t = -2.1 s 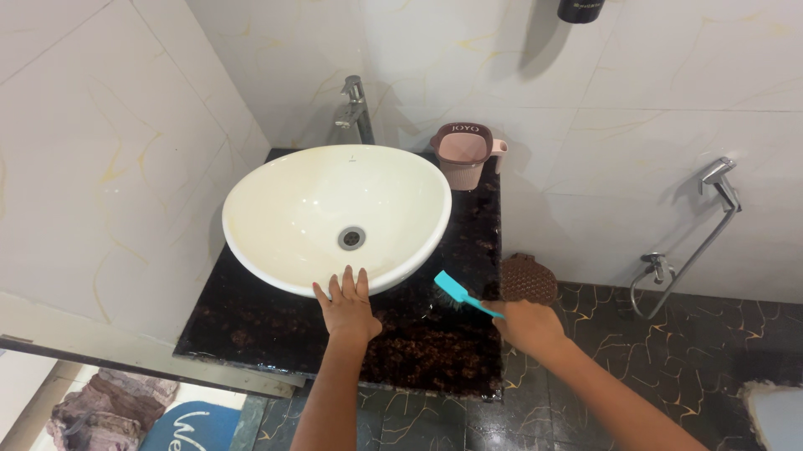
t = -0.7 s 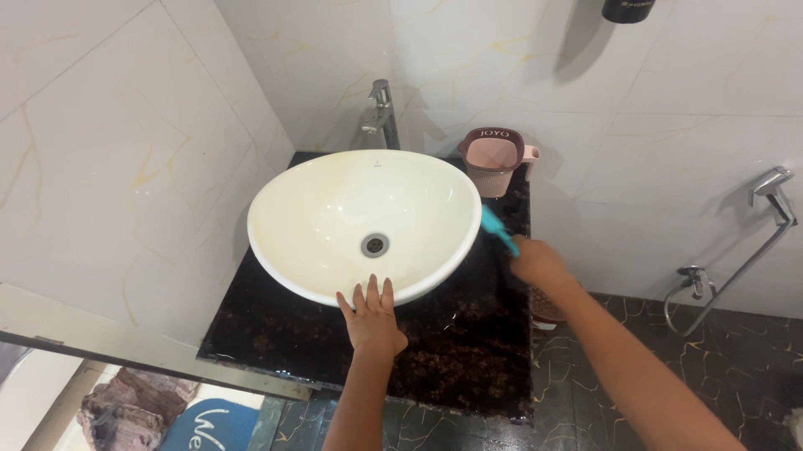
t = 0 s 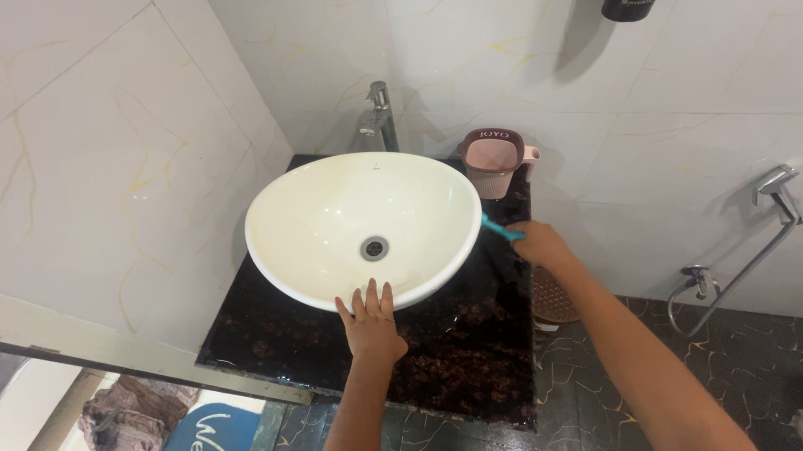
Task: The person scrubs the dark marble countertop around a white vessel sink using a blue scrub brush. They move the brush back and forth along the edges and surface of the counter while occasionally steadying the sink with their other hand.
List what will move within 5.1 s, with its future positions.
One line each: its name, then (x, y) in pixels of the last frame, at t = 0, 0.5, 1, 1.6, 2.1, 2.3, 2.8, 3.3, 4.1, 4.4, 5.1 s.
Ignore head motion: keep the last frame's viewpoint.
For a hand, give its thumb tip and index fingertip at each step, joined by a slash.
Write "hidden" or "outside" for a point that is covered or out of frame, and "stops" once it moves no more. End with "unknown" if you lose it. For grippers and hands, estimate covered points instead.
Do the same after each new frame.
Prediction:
blue scrub brush: (494, 227) (538, 221) (533, 236) (509, 249) (509, 249) (494, 270) (497, 313) (476, 328) (557, 337) (530, 402) (535, 376)
right hand: (519, 245)/(509, 230) (562, 242)/(557, 229) (565, 260)/(557, 246) (544, 270)/(535, 253) (537, 273)/(527, 256) (528, 292)/(514, 275) (541, 325)/(524, 309) (522, 344)/(501, 328) (616, 351)/(587, 334) (584, 408)/(556, 395) (589, 395)/(564, 376)

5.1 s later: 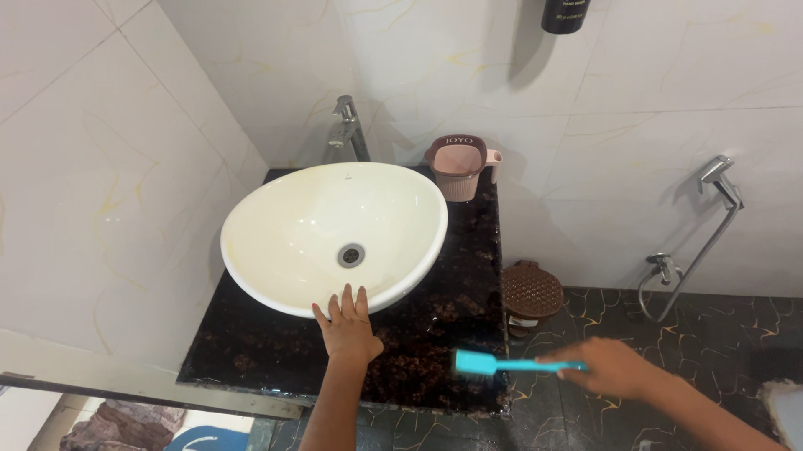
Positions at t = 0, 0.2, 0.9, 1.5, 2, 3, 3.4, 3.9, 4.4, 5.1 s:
blue scrub brush: (509, 365) (524, 313) (479, 317) (475, 282) (513, 237) (500, 251) (471, 290) (476, 301) (424, 325) (432, 335)
right hand: (559, 378)/(537, 363) (570, 333)/(553, 314) (521, 338)/(509, 324) (509, 301)/(498, 285) (536, 260)/(531, 244) (524, 276)/(519, 259) (509, 315)/(493, 297) (516, 328)/(500, 309) (460, 345)/(446, 328) (472, 354)/(457, 339)

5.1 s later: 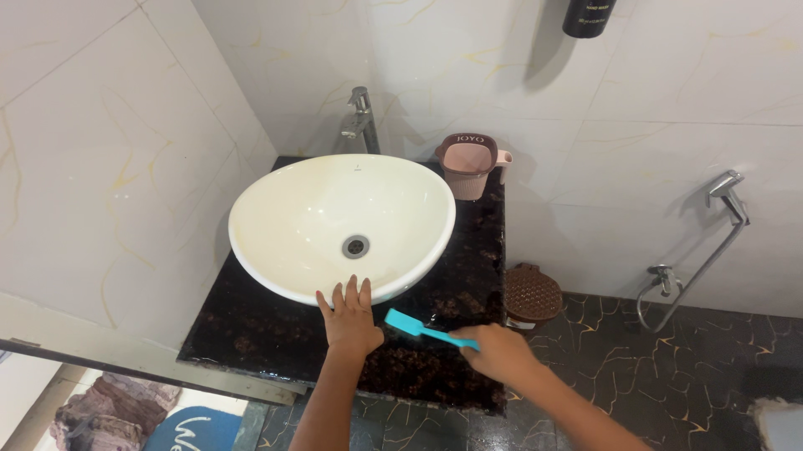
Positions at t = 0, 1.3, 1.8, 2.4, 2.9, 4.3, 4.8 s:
blue scrub brush: (429, 332) (420, 352) (424, 359) (413, 366) (436, 355) (433, 310) (471, 274)
left hand: (367, 334)/(362, 280) (325, 336)/(326, 290) (322, 341)/(326, 291) (320, 341)/(326, 291) (316, 337)/(327, 290) (314, 332)/(328, 294) (336, 313)/(334, 296)
right hand: (468, 353)/(454, 337) (459, 366)/(441, 353) (466, 375)/(446, 360) (456, 383)/(437, 370) (480, 366)/(462, 353) (470, 321)/(454, 309) (503, 293)/(491, 279)

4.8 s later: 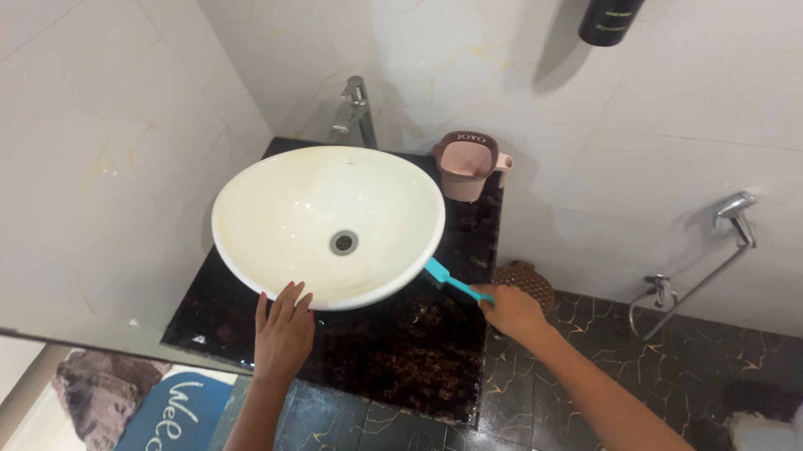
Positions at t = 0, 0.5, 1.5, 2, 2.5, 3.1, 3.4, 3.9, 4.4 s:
blue scrub brush: (454, 282) (466, 293) (452, 285) (451, 310) (451, 297) (418, 301) (380, 320) (382, 339) (389, 365)
left hand: (309, 315)/(309, 297) (344, 282)/(346, 255) (342, 271)/(346, 248) (342, 276)/(345, 253) (343, 279)/(344, 256) (324, 275)/(329, 253) (298, 274)/(307, 251) (283, 279)/(293, 257) (291, 267)/(301, 248)
right hand: (484, 305)/(474, 288) (492, 323)/(485, 304) (468, 317)/(468, 298) (473, 346)/(468, 323) (469, 331)/(467, 309) (425, 340)/(432, 317) (385, 365)/(394, 340) (375, 378)/(391, 355) (384, 414)/(400, 388)

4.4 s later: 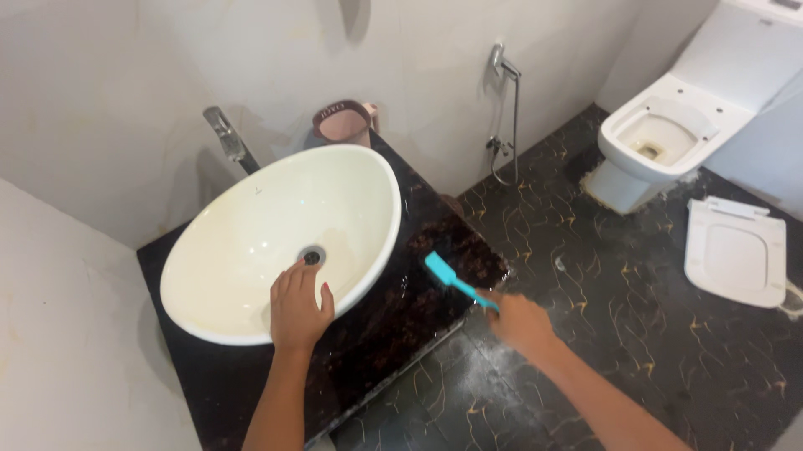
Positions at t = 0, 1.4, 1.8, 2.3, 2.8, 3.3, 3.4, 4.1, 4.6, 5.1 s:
blue scrub brush: (459, 284) (493, 270) (523, 271) (491, 275) (473, 292) (457, 308) (455, 304) (392, 338) (370, 357) (374, 370)
left hand: (323, 285)/(316, 264) (335, 274)/(327, 257) (334, 272)/(326, 257) (331, 273)/(328, 259) (332, 272)/(329, 258) (323, 277)/(325, 259) (316, 279)/(318, 262) (294, 285)/(287, 266) (296, 286)/(294, 267) (292, 285)/(294, 272)
right hand: (491, 313)/(480, 291) (514, 306)/(509, 282) (539, 308)/(539, 286) (504, 309)/(504, 286) (490, 332)/(489, 309) (473, 347)/(469, 319) (471, 343)/(468, 316) (416, 376)/(413, 346) (396, 402)/(390, 367) (400, 421)/(395, 387)

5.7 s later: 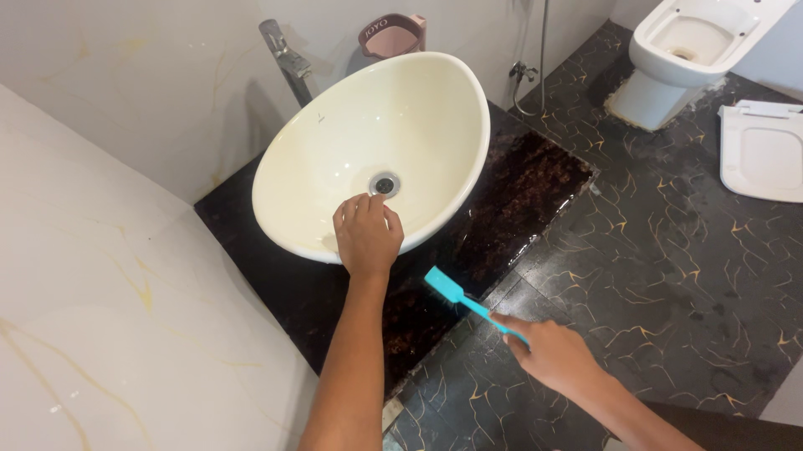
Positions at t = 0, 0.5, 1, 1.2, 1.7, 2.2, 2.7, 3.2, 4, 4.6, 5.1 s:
blue scrub brush: (469, 303) (489, 300) (507, 284) (515, 277) (512, 249) (513, 239) (503, 216) (504, 200) (537, 202) (591, 186) (601, 199)
right hand: (510, 342)/(496, 314) (528, 333)/(511, 308) (552, 317)/(531, 292) (559, 310)/(540, 284) (556, 283)/(537, 260) (552, 273)/(533, 250) (540, 238)/(527, 219) (534, 222)/(522, 203) (567, 232)/(556, 211) (617, 216)/(609, 196) (626, 235)/(618, 213)

